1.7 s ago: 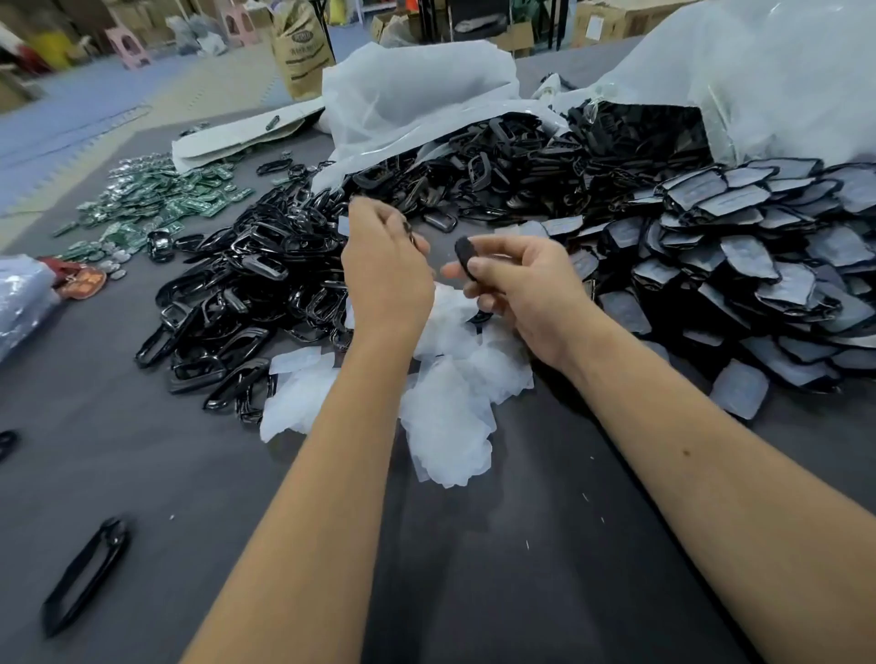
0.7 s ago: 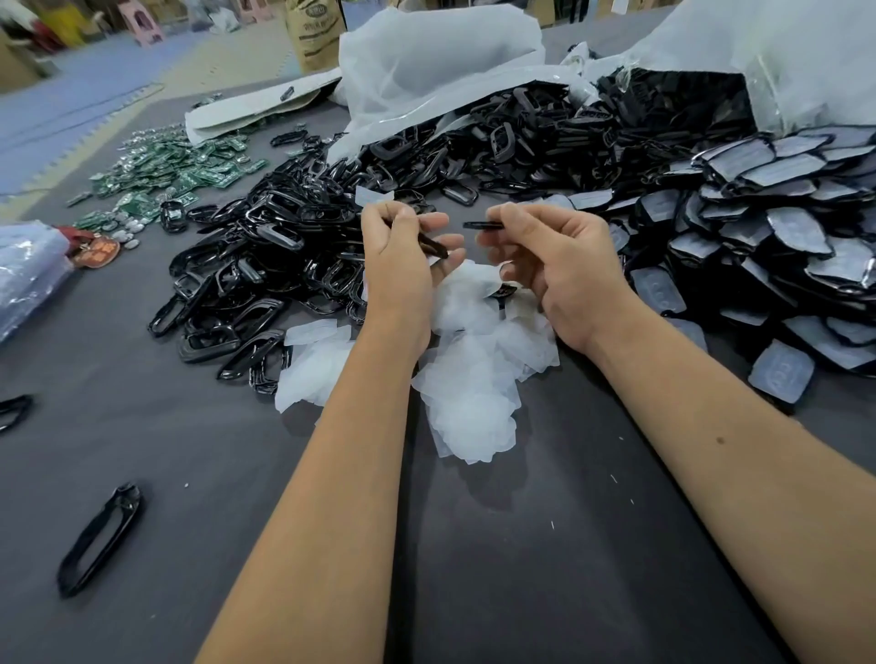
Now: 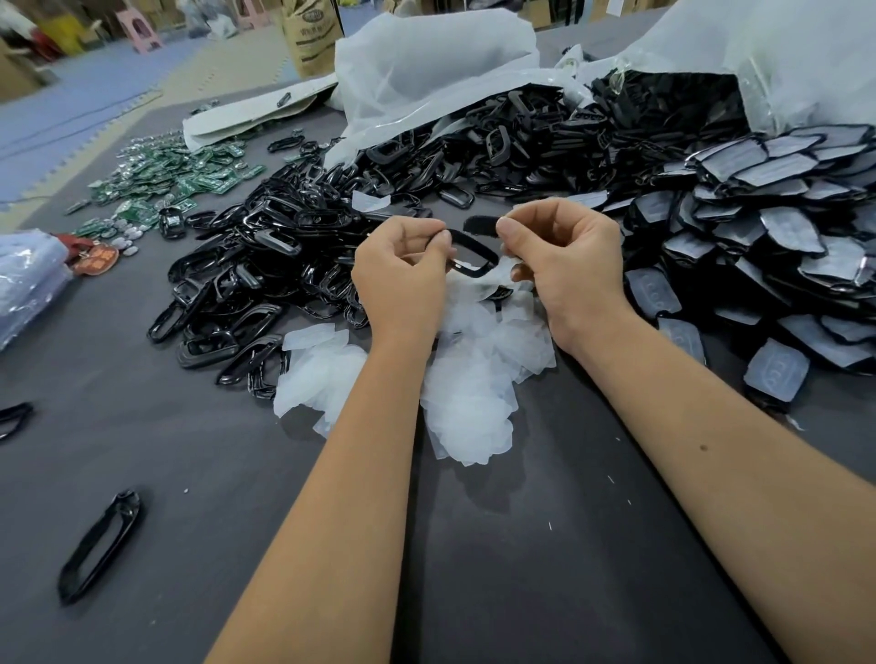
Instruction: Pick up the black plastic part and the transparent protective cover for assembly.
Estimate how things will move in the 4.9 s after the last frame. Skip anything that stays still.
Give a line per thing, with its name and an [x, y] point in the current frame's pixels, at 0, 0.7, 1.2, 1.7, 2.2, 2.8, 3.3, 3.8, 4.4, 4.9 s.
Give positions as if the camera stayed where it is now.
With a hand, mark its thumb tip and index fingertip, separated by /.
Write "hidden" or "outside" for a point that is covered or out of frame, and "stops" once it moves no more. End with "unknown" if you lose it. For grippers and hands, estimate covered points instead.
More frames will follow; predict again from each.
glossy black oval plastic frame: [465, 253] [471, 250] [472, 249] [478, 240] [481, 240] [479, 239] [418, 225] [435, 231] [461, 239] [471, 245]
black plastic button insert: [483, 226] [475, 249] [476, 249] [478, 241] [481, 242] [479, 242] [419, 225] [436, 231] [462, 240] [472, 245]
translucent protective film: hidden hidden hidden hidden hidden hidden hidden [483, 227] [476, 246] [475, 245]
left hand: [437, 241]/[441, 232] [452, 246]/[445, 251] [469, 254]/[449, 245] [462, 240]/[450, 245] [471, 254]/[458, 246] [464, 251]/[456, 233] [411, 242]/[402, 226] [426, 246]/[420, 229] [445, 254]/[450, 224] [445, 255]/[469, 231]
right hand: [501, 228]/[507, 229] [490, 240]/[497, 240] [488, 241]/[500, 245] [489, 236]/[498, 241] [493, 237]/[504, 238] [480, 244]/[509, 243] [465, 270]/[484, 275] [500, 219]/[501, 229] [489, 234]/[494, 231] [492, 229]/[508, 239]

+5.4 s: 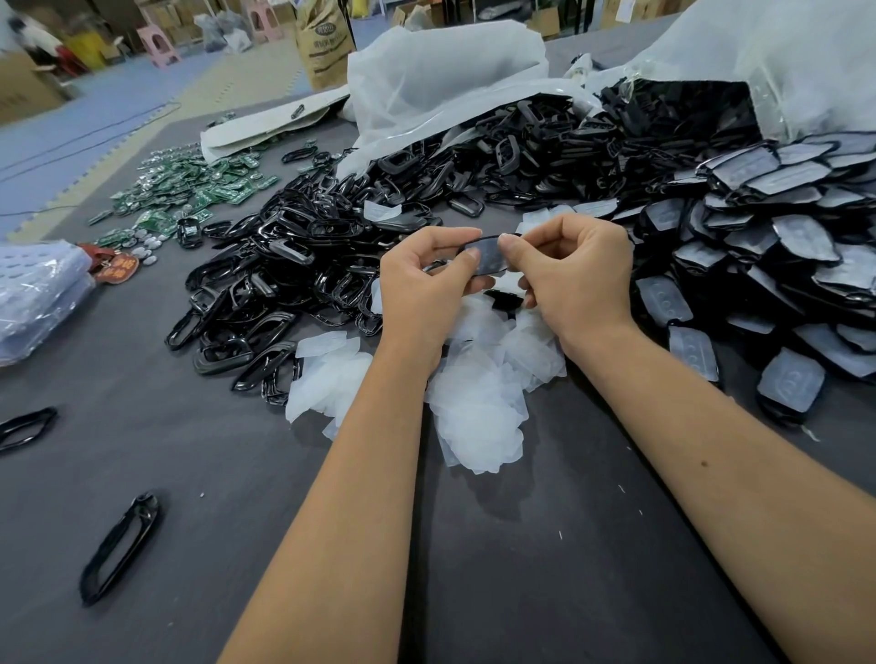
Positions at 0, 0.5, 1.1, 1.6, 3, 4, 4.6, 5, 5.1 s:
glossy black oval plastic frame: [482, 255] [484, 256] [484, 253] [496, 251] [481, 252] [420, 235] [421, 235] [454, 244] [454, 245]
black plastic button insert: [485, 255] [487, 256] [485, 253] [496, 251] [483, 252] [422, 234] [422, 234] [457, 242] [457, 243]
left hand: [472, 258]/[479, 240] [472, 255]/[475, 244] [471, 256]/[472, 245] [489, 256]/[484, 241] [473, 255]/[469, 242] [414, 246]/[404, 237] [415, 247]/[406, 238] [446, 254]/[441, 237] [446, 255]/[445, 236]
right hand: [502, 235]/[518, 249] [500, 234]/[517, 252] [496, 234]/[523, 246] [496, 244]/[510, 251] [510, 237]/[514, 260] [459, 273]/[476, 276] [503, 236]/[497, 245] [505, 232]/[500, 241] [513, 227]/[501, 242]

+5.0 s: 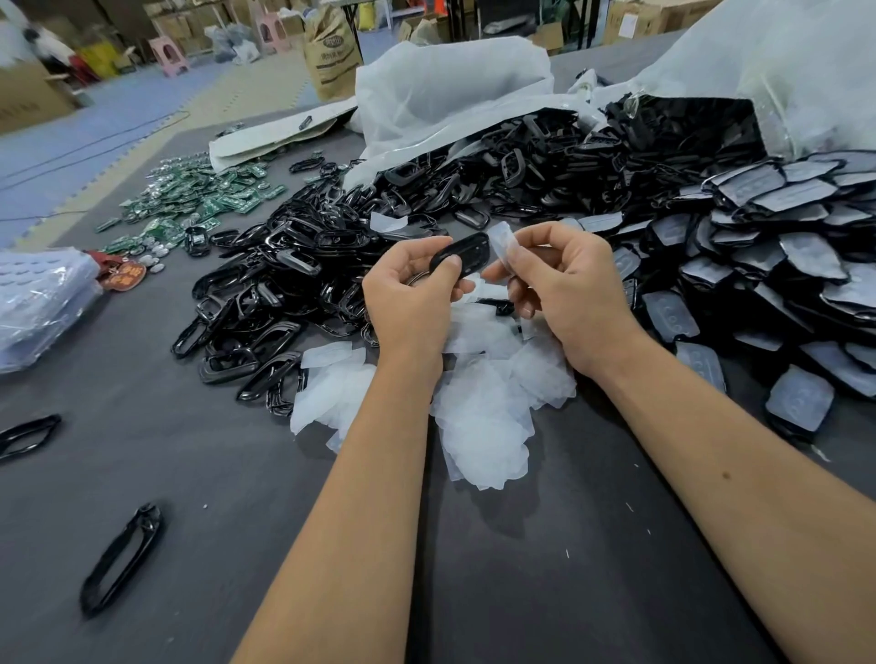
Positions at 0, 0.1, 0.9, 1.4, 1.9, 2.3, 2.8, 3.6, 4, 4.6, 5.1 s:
glossy black oval plastic frame: [460, 256] [460, 257] [479, 265] [483, 271] [485, 269] [476, 274] [492, 277] [483, 286] [484, 283] [483, 280] [491, 280]
black plastic button insert: [463, 255] [462, 256] [483, 265] [485, 271] [488, 269] [477, 274] hidden hidden hidden hidden hidden
translucent protective film: [502, 242] [502, 242] [492, 264] [489, 269] [489, 267] [500, 251] [500, 255] [490, 257] [488, 255] [485, 255] [492, 260]
left hand: [451, 266]/[447, 249] [452, 267]/[451, 249] [457, 270]/[470, 250] [457, 271]/[486, 257] [462, 276]/[478, 254] [456, 280]/[477, 259] [478, 266]/[497, 269] [476, 272]/[494, 282] [474, 272]/[493, 278] [472, 268]/[488, 272] [479, 266]/[491, 273]
right hand: [511, 245]/[506, 254] [519, 240]/[507, 255] [515, 248]/[503, 248] [505, 250]/[509, 258] [506, 247]/[508, 257] [524, 233]/[526, 249] [519, 240]/[528, 242] [491, 275]/[496, 271] [489, 270]/[493, 272] [492, 260]/[495, 261] [503, 257]/[502, 262]

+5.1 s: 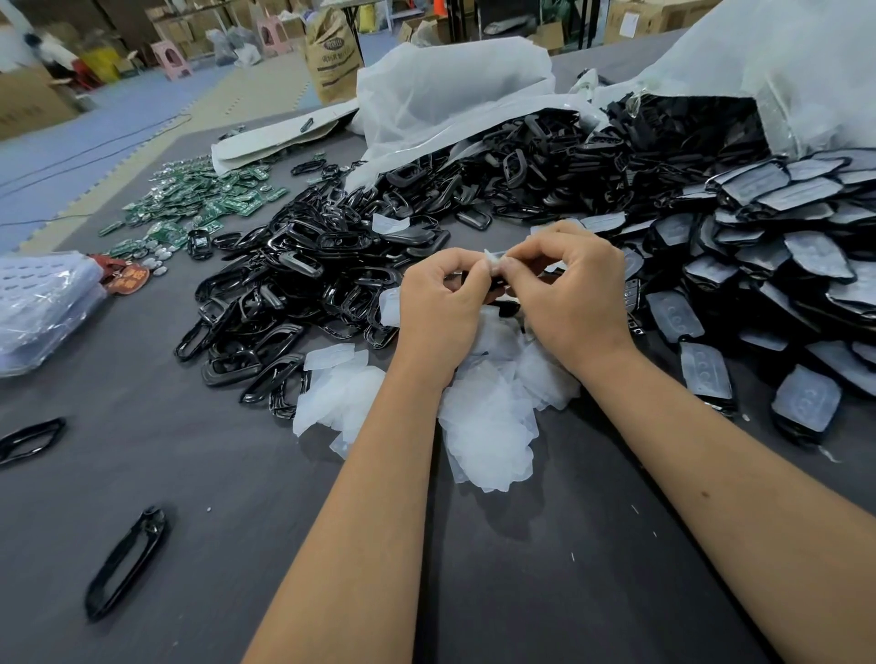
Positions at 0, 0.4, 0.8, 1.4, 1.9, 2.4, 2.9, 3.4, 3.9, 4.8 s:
glossy black oval plastic frame: [494, 281] [496, 276] [491, 278] [490, 273] [488, 273] [493, 264] [496, 258] [488, 260] [477, 274] [495, 267]
translucent protective film: [494, 261] [499, 259] [488, 259] [487, 258] [492, 261] [496, 263] [501, 255] [516, 243] [500, 257] [502, 267]
left hand: [481, 268]/[494, 274] [479, 267]/[493, 271] [479, 270]/[492, 273] [476, 264]/[489, 267] [482, 273]/[496, 288] [476, 270]/[490, 275] [473, 261]/[490, 261] [470, 267]/[484, 262] [479, 280]/[471, 260] [475, 263]/[487, 247]
right hand: [506, 258]/[505, 263] [520, 248]/[516, 255] [501, 255]/[503, 264] [507, 252]/[506, 262] [510, 263]/[513, 277] [528, 249]/[521, 266] [524, 224]/[534, 250] [543, 232]/[545, 248] [520, 247]/[521, 249] [520, 247]/[532, 257]

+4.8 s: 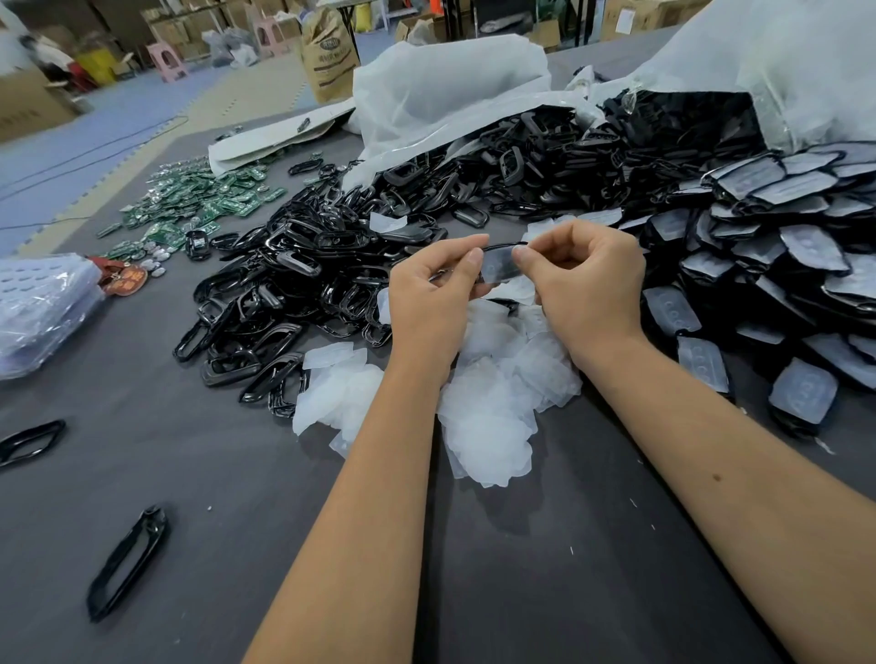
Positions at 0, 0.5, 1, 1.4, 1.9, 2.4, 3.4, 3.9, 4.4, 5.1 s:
glossy black oval plastic frame: [493, 264] [497, 265] [494, 267] [493, 266] [491, 264] [499, 259] [497, 263] [493, 268] [458, 261] [482, 250]
black plastic button insert: [495, 264] [500, 265] [495, 267] [496, 266] [491, 264] [499, 259] [498, 263] [495, 268] [490, 261] [483, 250]
translucent protective film: [500, 264] [502, 263] [496, 267] [497, 265] [493, 264] [499, 259] [501, 263] [497, 268] [458, 257] hidden
left hand: [472, 260]/[484, 244] [489, 270]/[487, 246] [476, 263]/[481, 251] [489, 270]/[484, 250] [475, 267]/[479, 250] [486, 264]/[487, 250] [492, 268]/[485, 258] [487, 274]/[486, 255] [432, 234]/[451, 250] [460, 247]/[475, 252]
right hand: [517, 244]/[529, 254] [518, 245]/[529, 253] [512, 249]/[524, 257] [511, 249]/[524, 258] [504, 251]/[525, 261] [508, 259]/[514, 255] [521, 240]/[507, 254] [522, 250]/[529, 238] [480, 269]/[476, 249] [503, 265]/[498, 234]

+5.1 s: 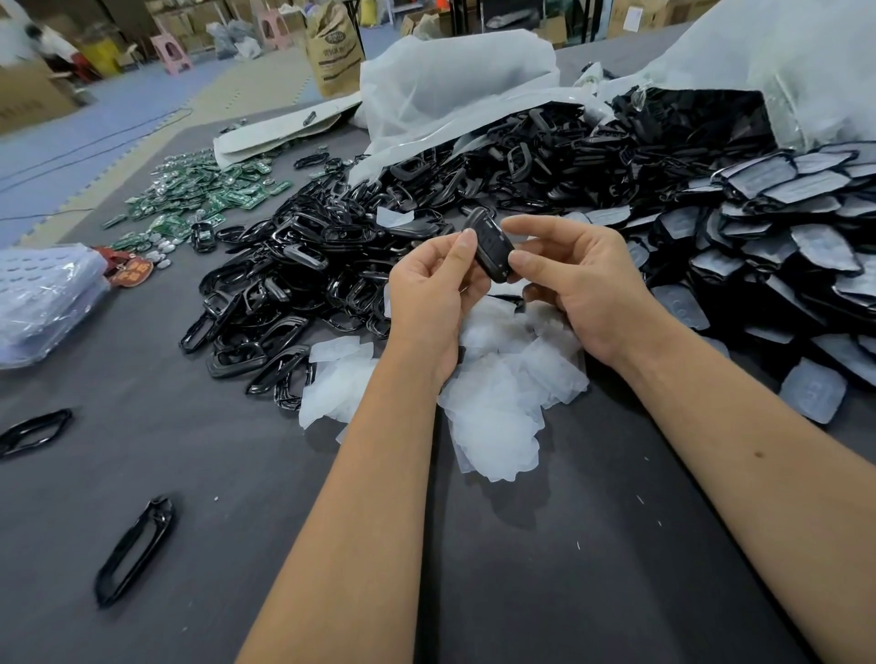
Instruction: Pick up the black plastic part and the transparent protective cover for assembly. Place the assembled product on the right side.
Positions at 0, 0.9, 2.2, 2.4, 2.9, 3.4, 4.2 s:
glossy black oval plastic frame: [490, 245] [505, 264] hidden hidden hidden hidden hidden
black plastic button insert: [491, 245] [507, 264] hidden hidden hidden hidden hidden
glossy black oval plastic frame: hidden hidden hidden [483, 213] [524, 223] [539, 261] [483, 262]
black plastic button insert: hidden hidden hidden hidden [539, 218] [523, 231] [495, 253]
left hand: [469, 242]/[483, 247] [485, 256]/[495, 238] [489, 249]/[478, 243] [470, 248]/[474, 237] [526, 226]/[526, 224] [508, 277]/[524, 255] [462, 284]/[473, 265]
right hand: [512, 261]/[507, 230] [525, 271]/[514, 229] [558, 218]/[548, 212] [538, 222]/[527, 202] [552, 219]/[541, 209] [631, 315]/[633, 297] [508, 261]/[504, 258]

